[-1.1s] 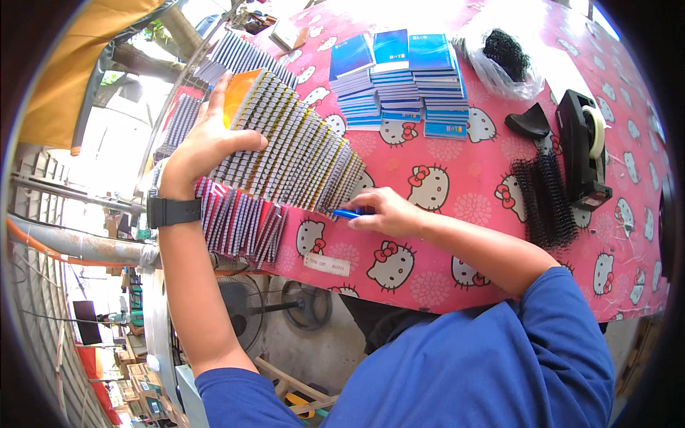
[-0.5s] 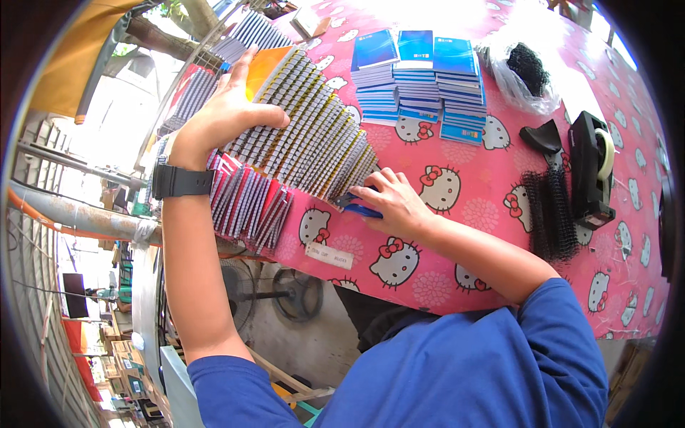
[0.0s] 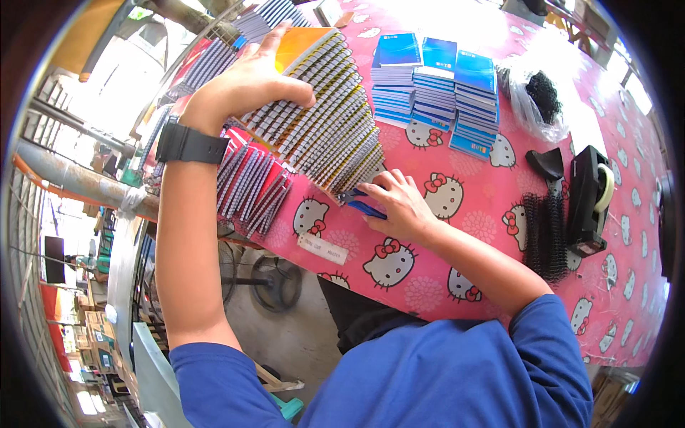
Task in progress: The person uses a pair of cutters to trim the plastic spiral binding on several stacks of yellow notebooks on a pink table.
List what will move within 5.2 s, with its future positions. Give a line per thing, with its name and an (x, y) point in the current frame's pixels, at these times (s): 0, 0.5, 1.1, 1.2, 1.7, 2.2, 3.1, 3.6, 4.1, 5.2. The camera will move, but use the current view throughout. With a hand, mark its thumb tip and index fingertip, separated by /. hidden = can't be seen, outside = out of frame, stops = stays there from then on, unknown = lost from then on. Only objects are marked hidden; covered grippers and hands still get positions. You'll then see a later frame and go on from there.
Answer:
stack of yellow spiral notebooks: (316, 116) (327, 119) (331, 121) (332, 123) (333, 121) (337, 120) (339, 116) (344, 114) (340, 118) (342, 120)
left hand: (300, 98)/(281, 26) (310, 94)/(287, 28) (309, 92)/(270, 28) (310, 94)/(270, 30) (312, 89)/(272, 20) (314, 92)/(273, 25) (331, 85)/(314, 37) (336, 91)/(328, 48) (329, 88)/(313, 49) (327, 95)/(296, 26)
right hand: (371, 221)/(362, 189) (373, 220)/(367, 192) (369, 206)/(369, 199) (371, 219)/(368, 187) (370, 197)/(373, 202) (379, 219)/(371, 190) (378, 221)/(372, 191) (380, 209)/(379, 193) (381, 221)/(374, 193) (374, 222)/(368, 192)

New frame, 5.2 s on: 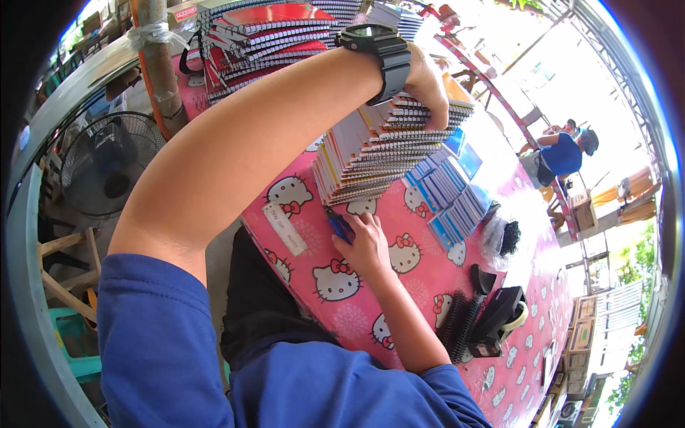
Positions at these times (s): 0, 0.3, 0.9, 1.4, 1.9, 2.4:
blue-handled cutters: (339, 225) (339, 224) (351, 228) (384, 246) stops
stack of yellow spiral notebooks: (378, 144) (376, 144) (377, 145) (385, 133) (359, 128) (370, 94)
left hand: (422, 130)/(434, 65) (423, 132)/(436, 66) (425, 133)/(445, 65) (439, 23)/outside (332, 200)/(322, 180) (336, 150)/(334, 137)
right hand: (337, 237)/(348, 211) (337, 238)/(349, 213) (344, 226)/(345, 225) (386, 217)/(390, 200) (372, 180)/(368, 177) (376, 135)/(374, 139)

